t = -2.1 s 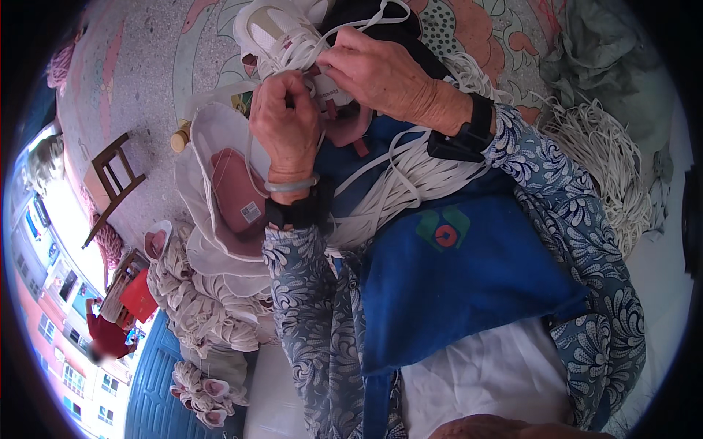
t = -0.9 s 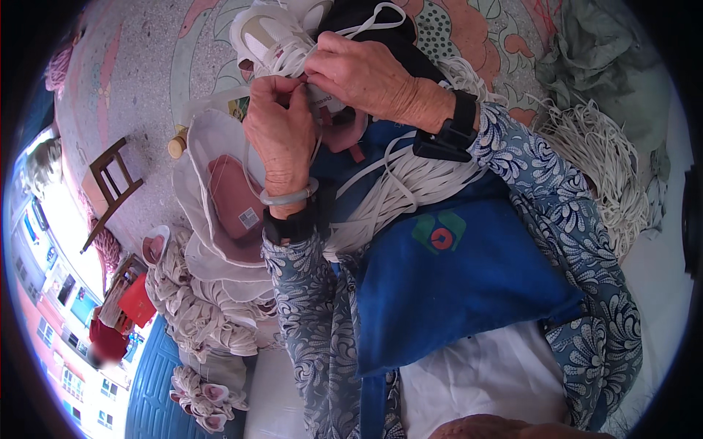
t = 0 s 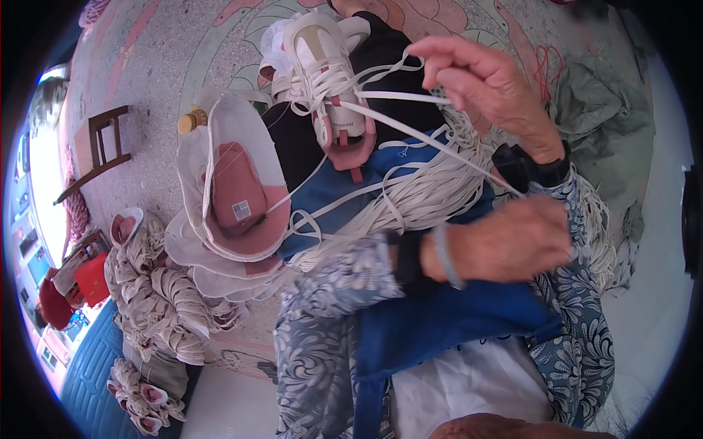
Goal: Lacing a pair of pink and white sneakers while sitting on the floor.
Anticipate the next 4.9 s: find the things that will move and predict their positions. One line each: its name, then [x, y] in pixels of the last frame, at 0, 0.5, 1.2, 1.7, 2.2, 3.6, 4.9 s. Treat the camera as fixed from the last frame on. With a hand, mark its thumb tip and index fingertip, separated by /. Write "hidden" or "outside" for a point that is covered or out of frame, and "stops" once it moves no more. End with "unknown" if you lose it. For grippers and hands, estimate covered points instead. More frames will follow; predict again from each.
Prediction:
left hand: [554, 267]/[557, 259] [356, 138]/[365, 134] [362, 130]/[369, 124] [363, 138]/[376, 149] [333, 123]/[336, 101] [340, 126]/[335, 118] [347, 144]/[353, 153]
right hand: [438, 76]/[413, 64] [358, 107]/[358, 95] [349, 141]/[364, 142] [383, 127]/[383, 120] [362, 104]/[365, 91] [357, 107]/[364, 95] [395, 96]/[369, 84]

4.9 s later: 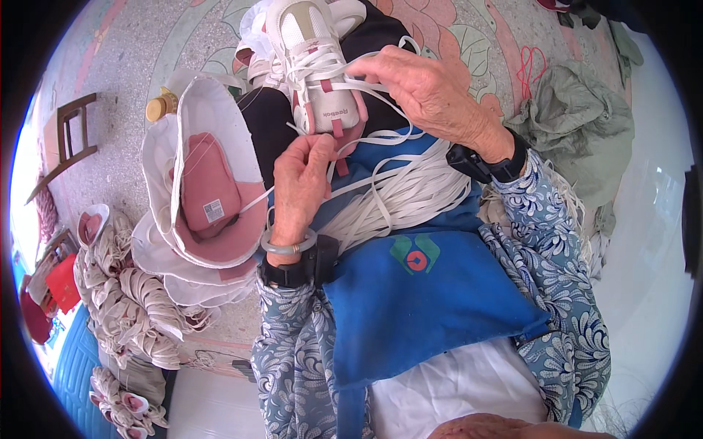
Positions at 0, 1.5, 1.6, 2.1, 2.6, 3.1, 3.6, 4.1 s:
white shoelace: [327, 79] [321, 63] [330, 69] [330, 79] [327, 74] [330, 74] [336, 74] [330, 72]
left hand: [329, 134]/[335, 144] [325, 87]/[321, 84] [330, 96]/[328, 93] [332, 134]/[332, 145] [324, 114]/[336, 106] [336, 112]/[341, 96] [350, 116]/[351, 98] [345, 102]/[353, 89]
right hand: [388, 84]/[362, 69] [356, 80]/[358, 74] [367, 99]/[369, 93] [365, 64]/[365, 64] [365, 64]/[349, 60] [362, 80]/[365, 74] [362, 88]/[364, 81] [361, 92]/[342, 81]

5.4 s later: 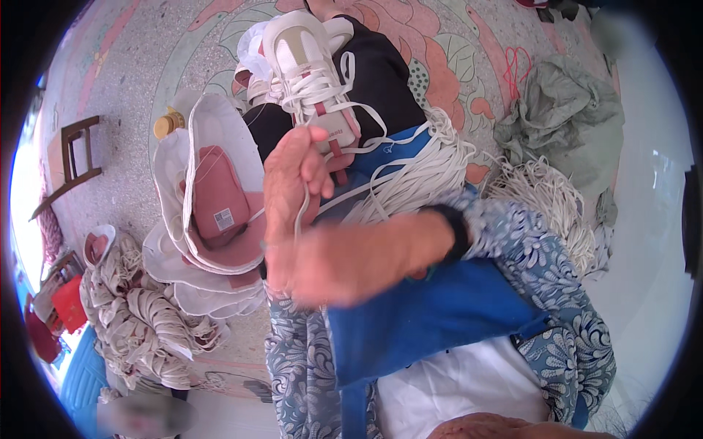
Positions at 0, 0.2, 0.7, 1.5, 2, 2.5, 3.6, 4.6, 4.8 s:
white and pink sneaker upper: [314, 92] [322, 87] [298, 85] [312, 85] [319, 96] [313, 95] [314, 99] [321, 98] [327, 97]
white shoelace: [314, 97] [324, 92] [312, 87] [317, 83] [319, 96] [310, 95] [311, 100] [326, 101] [333, 101]
left hand: [301, 126]/[329, 134] [284, 145]/[314, 157] [163, 395]/[210, 406] [154, 419]/[165, 407] [227, 158]/[234, 147] [292, 111]/[288, 105] [261, 113]/[270, 122] [307, 124]/[298, 115] [308, 125]/[303, 118]
right hand: [311, 282]/[311, 267] [353, 140]/[363, 128] [339, 89]/[350, 85] [354, 102]/[363, 100] [360, 128]/[371, 125] [340, 101]/[344, 93] [344, 106]/[346, 97] [381, 112]/[383, 101] [404, 107]/[408, 103]

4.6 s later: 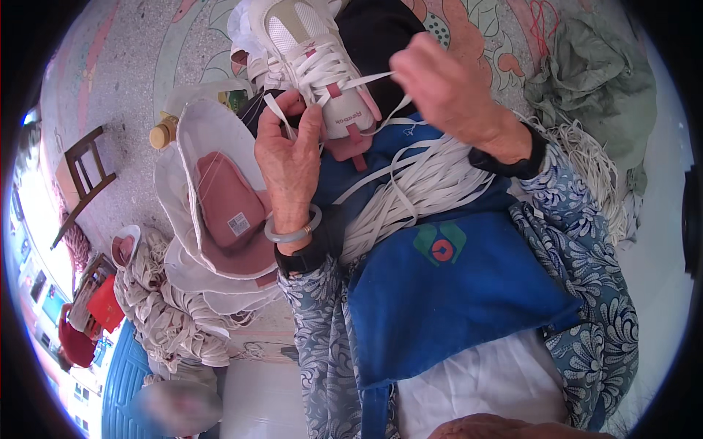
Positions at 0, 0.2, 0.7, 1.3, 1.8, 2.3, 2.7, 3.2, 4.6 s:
white and pink sneaker upper: [327, 77] [334, 75] [322, 74] [323, 70] [321, 70] [316, 70] [315, 70] [315, 71] [297, 74]
white shoelace: [334, 79] [342, 77] [328, 77] [322, 73] [323, 76] [314, 70] [312, 69] [315, 73] [304, 74]
left hand: [316, 107]/[304, 98] [318, 108]/[310, 100] [134, 255]/[149, 231] [150, 399]/[143, 385] [251, 190]/[249, 172] [311, 98]/[297, 90] [318, 103]/[301, 97] [312, 105]/[296, 99] [304, 93]/[298, 84]
right hand: [399, 85]/[400, 73] [425, 77]/[429, 72] [397, 93]/[402, 85] [367, 80]/[368, 71] [385, 64]/[381, 57] [346, 76]/[343, 64] [347, 76]/[344, 68] [352, 81]/[347, 73] [342, 77]/[329, 72]

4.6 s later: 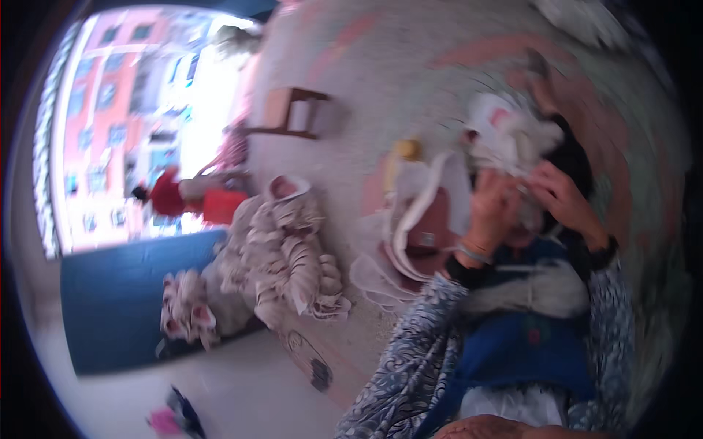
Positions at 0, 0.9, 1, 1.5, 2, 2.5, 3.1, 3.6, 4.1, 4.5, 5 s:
left hand: [514, 189]/[515, 181] [511, 201]/[507, 194] [508, 201]/[504, 197] [416, 197]/[413, 197] [488, 187]/[485, 175] [515, 195]/[509, 197] [502, 183]/[499, 182] [479, 188]/[480, 178] [482, 220]/[486, 221] [495, 203]/[494, 197] [501, 192]/[501, 192]
right hand: [535, 192]/[530, 184] [541, 194]/[542, 190] [541, 193]/[542, 189] [524, 194]/[524, 190] [538, 196]/[541, 182] [551, 195]/[551, 184] [543, 198]/[552, 199] [576, 194]/[577, 194] [605, 184]/[605, 175] [549, 232]/[552, 227] [583, 210]/[584, 208]

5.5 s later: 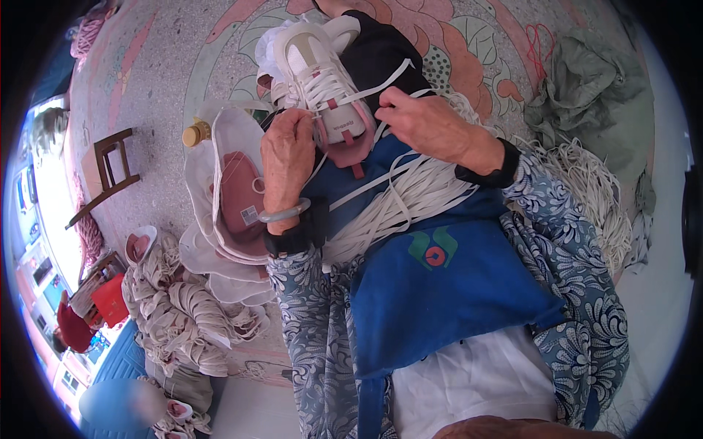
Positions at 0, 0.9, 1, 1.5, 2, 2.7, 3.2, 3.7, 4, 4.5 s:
white shoelace: [330, 97] [329, 97] [329, 97] [325, 94] [323, 93] [321, 91] [325, 84] [322, 82] [323, 90] [320, 108]
left hand: [308, 114]/[310, 117] [307, 116]/[310, 120] [307, 114]/[310, 117] [306, 113]/[308, 115] [306, 120]/[305, 117] [313, 122]/[307, 109] [318, 121]/[318, 104] [324, 110]/[322, 105] [363, 155]/[358, 153] [447, 239]/[448, 229]
right hand: [398, 123]/[396, 118] [398, 113]/[398, 111] [397, 113]/[398, 111] [366, 88]/[365, 87] [362, 86]/[364, 85] [354, 106]/[358, 86] [364, 103]/[355, 89] [365, 93]/[353, 79] [363, 101]/[352, 91] [361, 112]/[361, 106]

